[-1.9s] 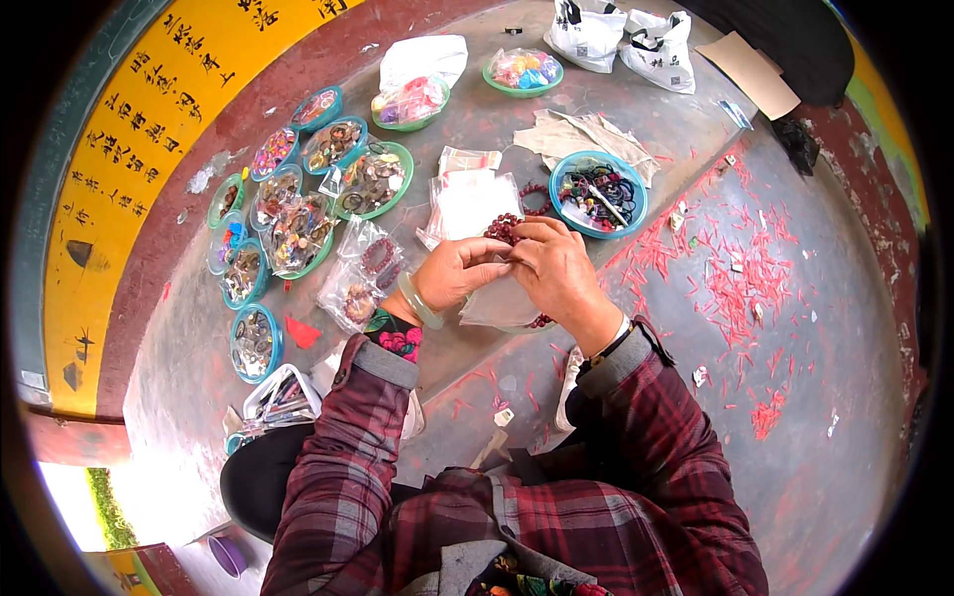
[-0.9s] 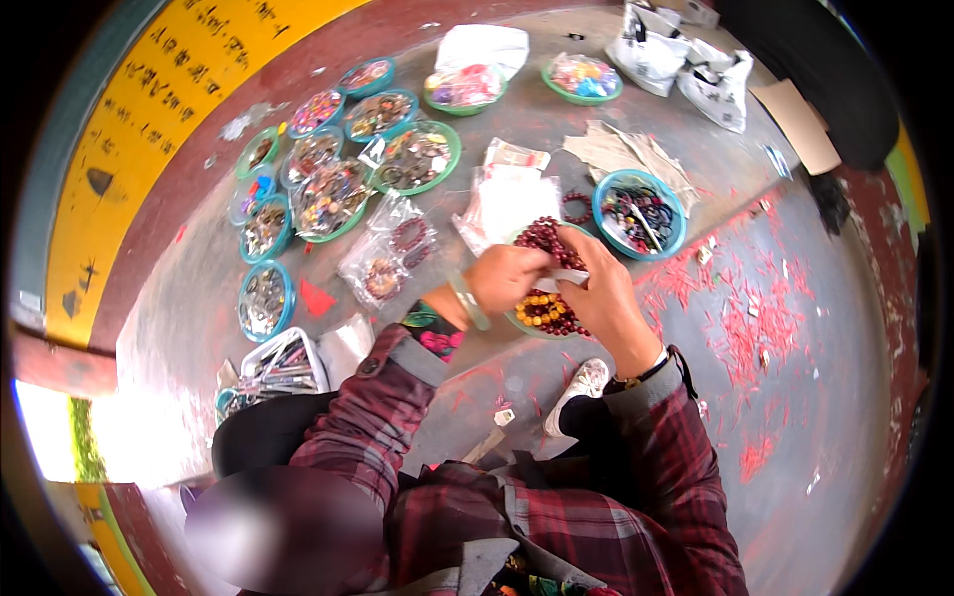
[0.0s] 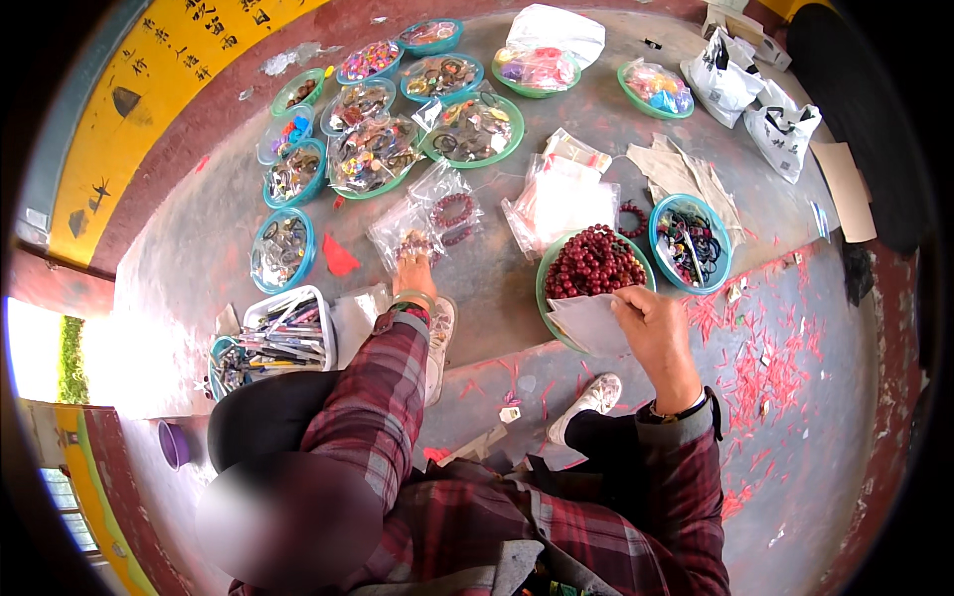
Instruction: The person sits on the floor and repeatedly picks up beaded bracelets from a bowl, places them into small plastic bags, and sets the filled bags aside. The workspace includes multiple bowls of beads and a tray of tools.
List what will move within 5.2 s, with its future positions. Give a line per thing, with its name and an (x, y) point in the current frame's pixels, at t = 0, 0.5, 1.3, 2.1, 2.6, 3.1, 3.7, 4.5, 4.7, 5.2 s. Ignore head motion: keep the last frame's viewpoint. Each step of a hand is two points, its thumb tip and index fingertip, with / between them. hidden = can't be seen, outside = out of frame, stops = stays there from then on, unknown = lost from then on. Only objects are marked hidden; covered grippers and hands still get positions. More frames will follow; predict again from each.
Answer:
large empty clear plastic bag: (592, 322) (580, 329) (600, 319) (719, 273) (709, 268) (701, 269) (695, 270) (618, 316) (627, 300) (626, 291)
small clear plastic bag: (405, 237) (404, 232) (407, 233) (573, 236) (587, 266) (599, 259) (586, 242) (449, 203) stops
dark red bead bracelet: (413, 246) (412, 243) (415, 241) (572, 236) (586, 266) (594, 258) (580, 246) (451, 209) stops
left hand: (423, 274)/(423, 257) (418, 271)/(421, 255) (434, 245)/(435, 246) (590, 222)/(590, 220) (586, 244)/(584, 246) (621, 238)/(614, 232) (632, 231)/(631, 222) (621, 274)/(630, 263) (612, 265)/(618, 254) (596, 242)/(597, 242)
right hand: (622, 307)/(621, 298) (606, 311)/(604, 305) (631, 298)/(632, 293) (760, 265)/(755, 261) (746, 259)/(742, 255) (731, 256)/(731, 251) (726, 257)/(726, 250) (666, 298)/(659, 291) (669, 288)/(665, 283) (671, 281)/(667, 276)

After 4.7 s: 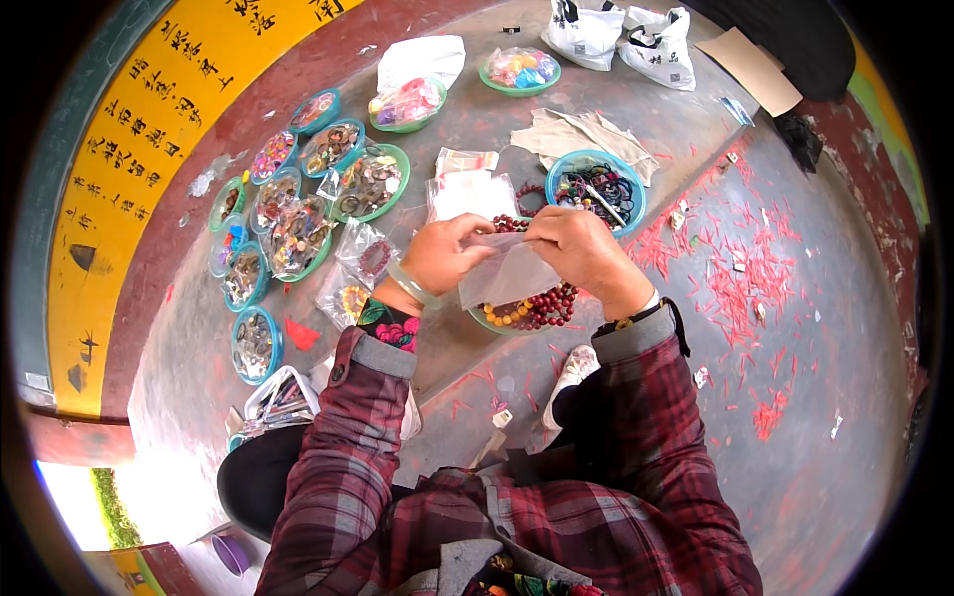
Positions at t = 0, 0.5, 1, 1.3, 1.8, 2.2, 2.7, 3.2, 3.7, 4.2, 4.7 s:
large empty clear plastic bag: (508, 271) (502, 264) (502, 261) (499, 263) (492, 254) (515, 289) (517, 287) (520, 292) (525, 295) (435, 285) (297, 352)
left hand: (485, 248)/(488, 236) (459, 236)/(464, 235) (448, 229)/(456, 232) (448, 231)/(453, 230) (424, 222)/(455, 222) (505, 257)/(514, 243) (503, 269)/(497, 222) (494, 272)/(491, 214) (493, 281)/(498, 274) (393, 243)/(396, 238) (302, 356)/(304, 352)
right hand: (537, 243)/(533, 240) (538, 236)/(535, 233) (540, 235)/(533, 234) (538, 238)/(531, 236) (536, 248)/(531, 245) (527, 250)/(523, 242) (523, 248)/(520, 231) (526, 260)/(523, 248) (552, 239)/(557, 228) (553, 238)/(553, 224) (559, 294)/(561, 289)

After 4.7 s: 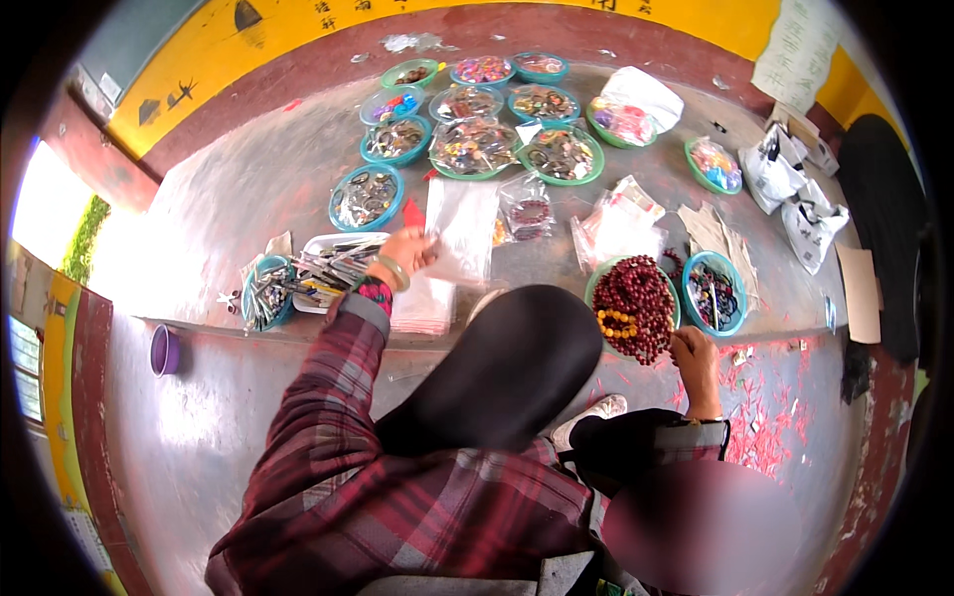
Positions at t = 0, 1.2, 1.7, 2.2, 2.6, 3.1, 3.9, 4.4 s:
large empty clear plastic bag: (461, 229) (425, 285) (426, 286) (431, 271) stops
bagged yellow bead bracelet: (496, 231) (496, 231) (496, 231) (496, 231) (496, 231) (496, 231) (492, 229) (511, 273)
left hand: (433, 236)/(437, 235) (401, 293)/(396, 280) (423, 297)/(421, 280) (443, 302)/(427, 283) (441, 300)/(427, 284) (457, 298)/(446, 276) (490, 252)/(495, 228) (502, 281)/(509, 267)
right hand: (675, 340)/(676, 338) (655, 352)/(657, 352) (651, 353)/(656, 353) (650, 364)/(654, 364) (649, 364)/(653, 365) (649, 370)/(654, 370) (649, 383)/(653, 385) (647, 377)/(651, 379)

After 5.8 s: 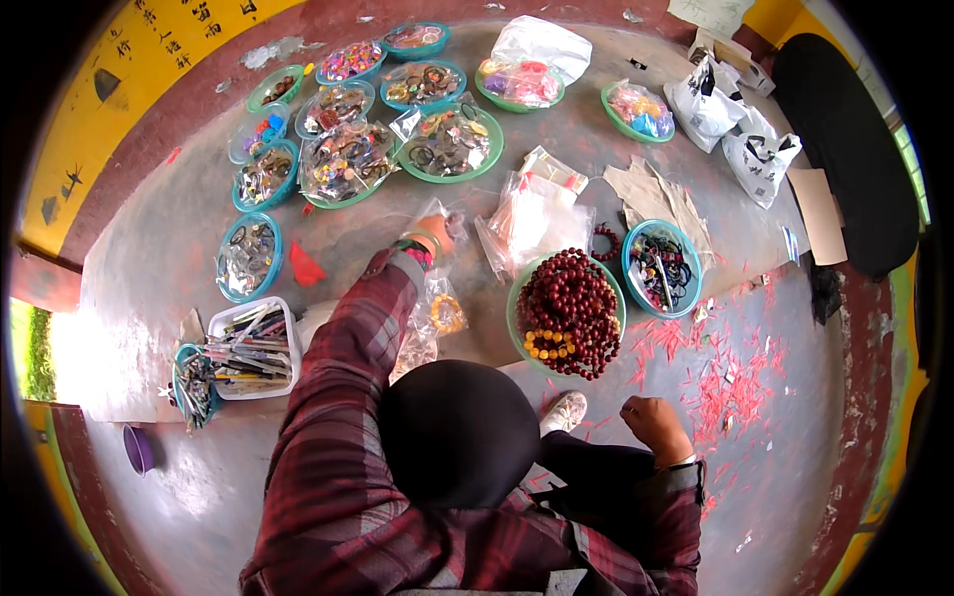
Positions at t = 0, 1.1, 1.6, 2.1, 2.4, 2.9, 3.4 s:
small clear plastic bag: (444, 228) (443, 290) (449, 288) (589, 273) (607, 294) (607, 319) (603, 275)
dark red bead bracelet: (452, 229) hidden hidden (583, 259) (595, 284) (597, 306) (567, 343)
bunch of bagged dark bracelets: (449, 243) (477, 331) stops
left hand: (452, 243)/(441, 228) (466, 294)/(461, 288) (466, 293)/(467, 283) (540, 214)/(561, 210) (572, 228)/(587, 238) (594, 250)/(603, 263) (564, 194)/(580, 209)
right hand: (624, 412)/(628, 412) (588, 404)/(595, 404) (581, 396)/(589, 395) (619, 313)/(567, 291) (652, 310)/(600, 273) (633, 303)/(580, 275) (595, 304)/(568, 302)

